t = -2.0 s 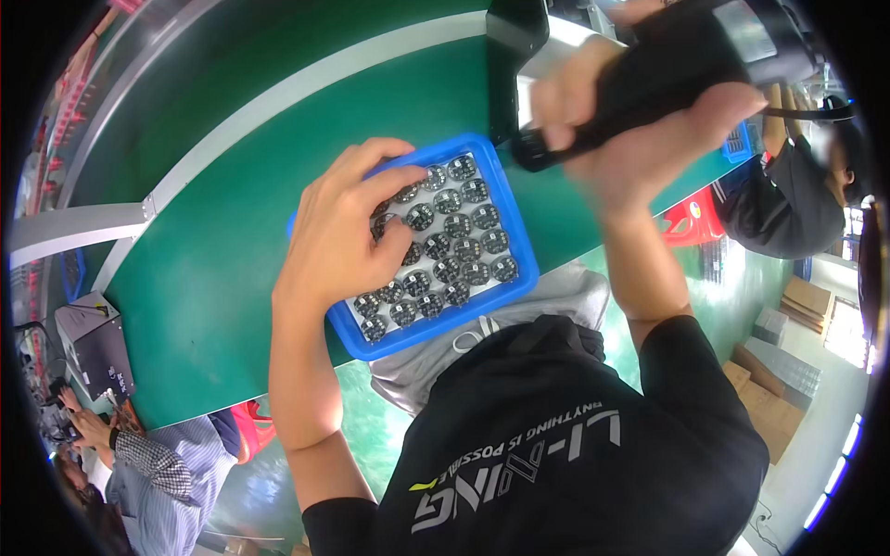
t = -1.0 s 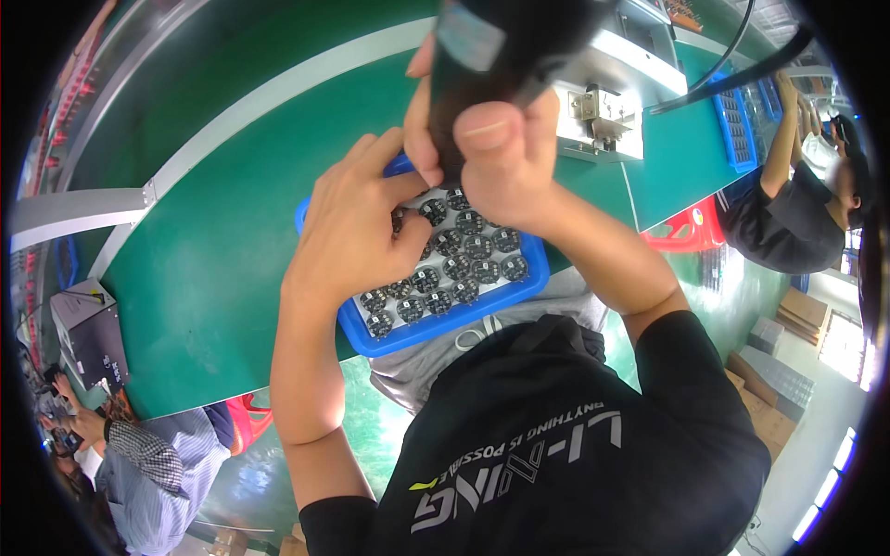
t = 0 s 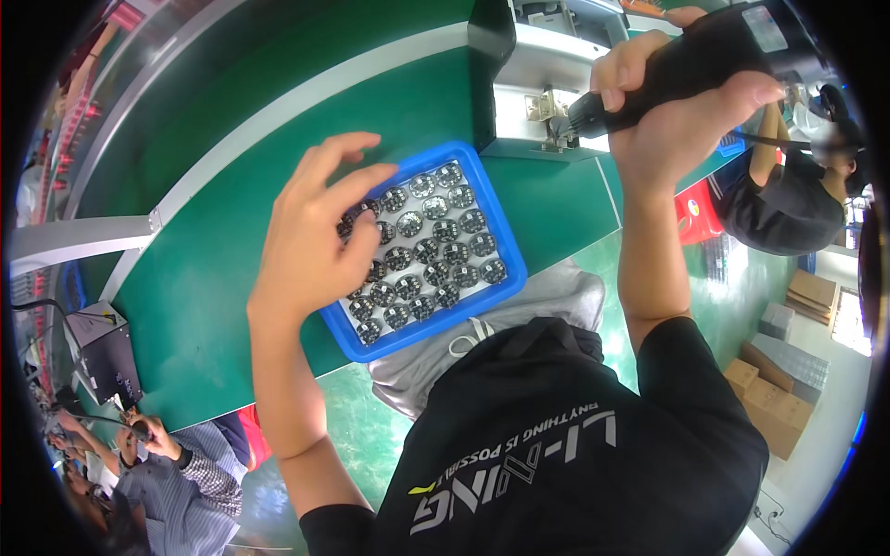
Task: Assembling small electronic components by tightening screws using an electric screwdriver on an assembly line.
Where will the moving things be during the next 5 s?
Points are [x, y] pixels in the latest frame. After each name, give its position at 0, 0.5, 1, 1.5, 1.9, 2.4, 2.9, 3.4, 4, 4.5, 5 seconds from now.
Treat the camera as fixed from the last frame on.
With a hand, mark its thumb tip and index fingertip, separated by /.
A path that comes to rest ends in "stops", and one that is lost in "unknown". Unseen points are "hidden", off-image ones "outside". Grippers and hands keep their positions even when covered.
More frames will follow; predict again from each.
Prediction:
black electric screwdriver: [695, 67] [523, 86] [429, 99] [410, 97] [368, 100] [732, 93] [686, 55] [464, 83] [413, 87] [385, 72] [707, 73]
left hand: [357, 217]/[388, 176] [372, 229]/[382, 209] [380, 230]/[382, 209] [382, 233]/[385, 208] [386, 230]/[383, 216] [386, 233]/[393, 200] [362, 228]/[381, 198] [362, 237]/[380, 205] [364, 236]/[381, 209] [379, 234]/[383, 217] [370, 233]/[377, 208]
right hand: [764, 92]/[696, 20] [646, 112]/[452, 37] [444, 138]/[386, 77] [395, 143]/[366, 118] [377, 101]/[345, 77] [837, 155]/outside [769, 82]/[643, 14] [547, 124]/[403, 62] [416, 159]/[361, 100] [409, 141]/[341, 87] [789, 130]/[670, 20]

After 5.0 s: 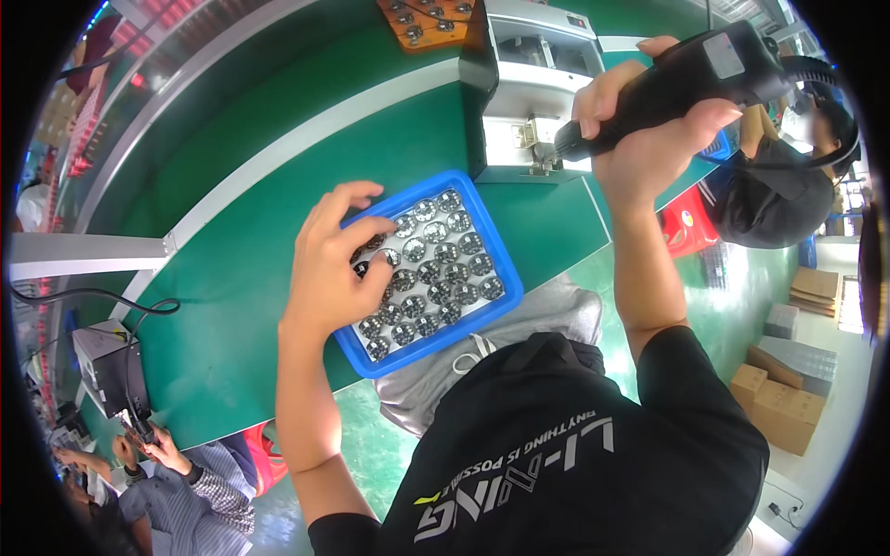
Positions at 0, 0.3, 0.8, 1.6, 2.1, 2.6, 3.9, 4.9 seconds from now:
black electric screwdriver: [670, 86] [635, 68] [397, 147] [370, 152] [343, 137] [662, 85] [651, 182] [668, 209]
orange fixture plate with round components: [428, 19] [428, 19] [428, 19] [428, 19] [428, 19] [428, 19] [428, 19] [257, 96]
left hand: [379, 255]/[385, 231] [347, 250]/[359, 226] [368, 259]/[365, 242] [373, 255]/[368, 245] [373, 254]/[370, 245] [376, 245]/[376, 234] [305, 191]/[297, 163] [220, 149]/[223, 150]
right hand: [750, 124]/[636, 42] [713, 69]/[598, 35] [456, 189]/[354, 110] [386, 205]/[337, 134] [329, 190]/[308, 145] [760, 108]/[607, 15] [713, 213]/[622, 138] [711, 230]/[645, 157]

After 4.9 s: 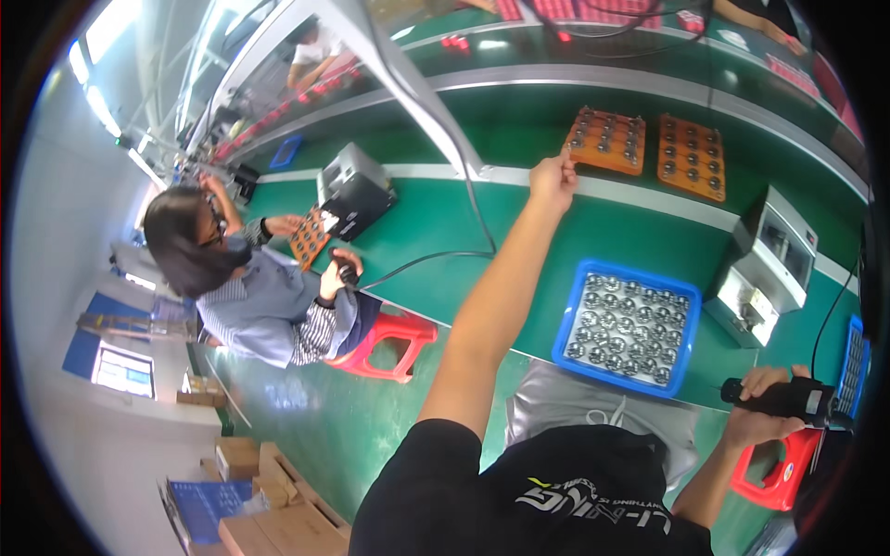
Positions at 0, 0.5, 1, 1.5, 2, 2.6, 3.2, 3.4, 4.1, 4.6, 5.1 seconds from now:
black electric screwdriver: [786, 399] [778, 396] [775, 392] [770, 392] [763, 390] [790, 331] [832, 352] [816, 323] [797, 301] [789, 283] [685, 219]
orange fixture plate with round components: [606, 140] [538, 197] [534, 202] [541, 197] stops
left hand: [562, 151]/[564, 154] [494, 226]/[497, 233] [494, 258]/[506, 252] [513, 275]/[502, 253] [516, 294]/[506, 311] [514, 292]/[505, 312] [551, 293]/[557, 309] [562, 264]/[566, 280] [609, 209]/[585, 215] [582, 219]/[553, 221] [591, 272]/[621, 265]
right hand: [799, 428]/[795, 356] [791, 426]/[788, 356] [794, 429]/[793, 350] [794, 421]/[791, 349] [807, 370]/[782, 397] [819, 349]/[799, 296] unknown

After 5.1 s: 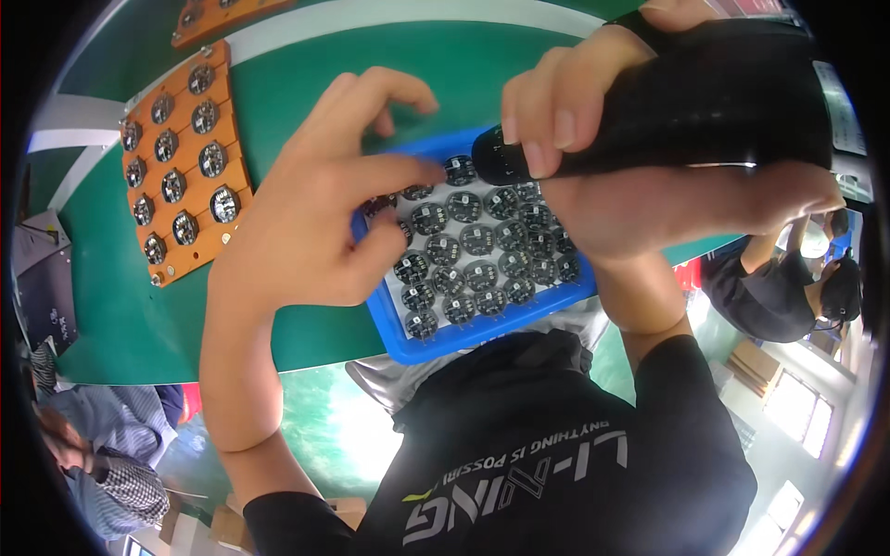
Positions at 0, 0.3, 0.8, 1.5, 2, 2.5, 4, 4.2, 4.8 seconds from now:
black electric screwdriver: [667, 114] [640, 122] [621, 65] [839, 338] [823, 293] [798, 248] [527, 48] [542, 53] [811, 220]
left hand: [366, 224]/[420, 170] [379, 226]/[425, 177] [388, 218]/[406, 180] [399, 244]/[418, 208] [402, 241]/[421, 199] [354, 226]/[397, 193] [384, 239]/[391, 219] [382, 238]/[394, 213] [352, 236]/[397, 199]
right hand: [840, 236]/outside [775, 182]/[547, 5] [588, 129]/[512, 39] unknown

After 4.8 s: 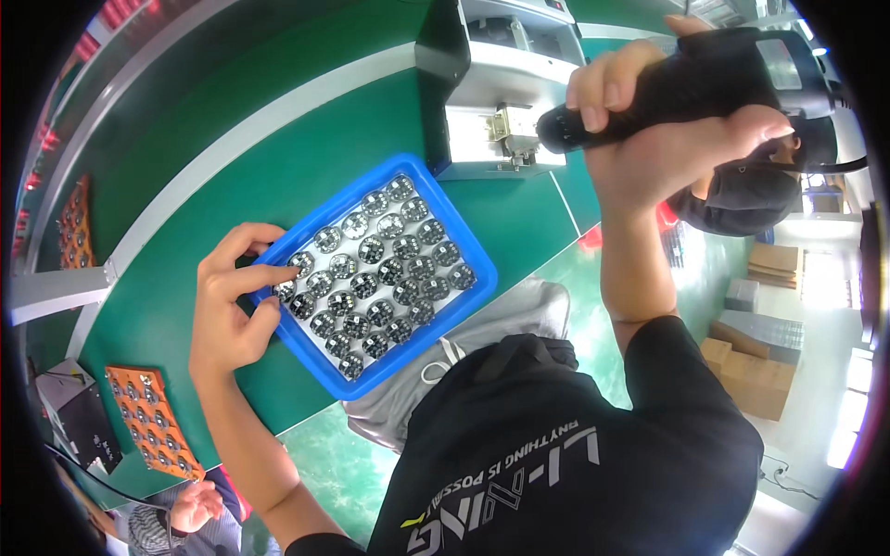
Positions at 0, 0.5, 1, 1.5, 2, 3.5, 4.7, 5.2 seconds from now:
black electric screwdriver: [691, 86] [631, 81] [226, 241] [241, 212] [202, 216] [345, 237] [201, 276] [191, 259]
left hand: [268, 309]/[291, 270] [261, 307]/[284, 267] [270, 294]/[286, 271] [266, 298]/[282, 264] [272, 301]/[282, 280] [260, 273]/[251, 264] [278, 278]/[256, 266] [280, 279]/[261, 265]
right hand: [794, 149]/[651, 5] [759, 115]/[606, 15] [237, 214]/[170, 192] [216, 159]/[180, 216] [198, 287]/[183, 210] [689, 417]/[175, 119] [117, 391]/[187, 179] [222, 362]/[178, 206]

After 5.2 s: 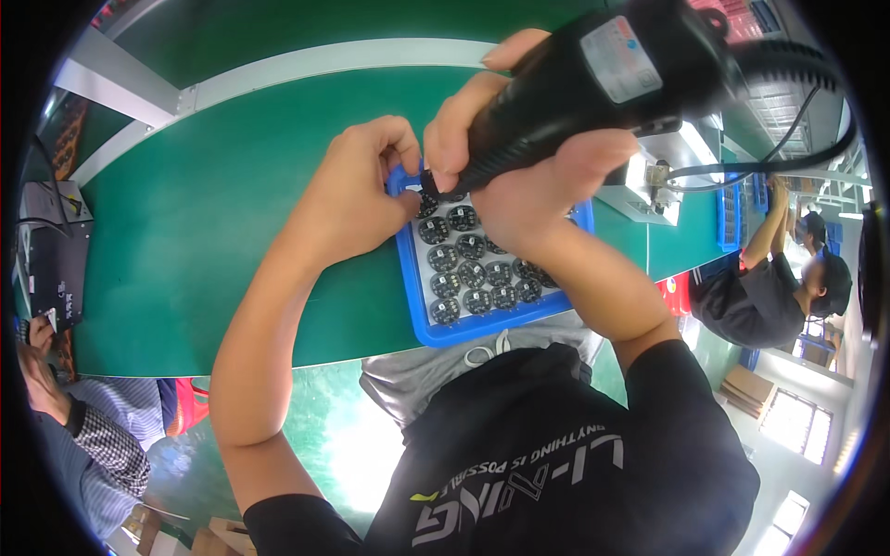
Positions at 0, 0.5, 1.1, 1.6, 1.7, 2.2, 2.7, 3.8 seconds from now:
black electric screwdriver: [570, 90] [543, 56] [782, 198] [763, 187] [756, 186] [582, 102] [569, 103] [737, 165]
left hand: [411, 199]/[405, 173] [411, 192]/[403, 168] [402, 206]/[398, 174] [401, 204]/[400, 176] [403, 203]/[404, 175] [410, 197]/[409, 172] [416, 201]/[415, 175] [406, 182]/[395, 170]
right hand: [662, 170]/[482, 48] [602, 104]/[452, 46] [821, 244]/[776, 152] [808, 214]/[752, 147] [809, 216]/[752, 142] [728, 111]/[522, 42] [675, 112]/[485, 54] [800, 215]/[721, 111]

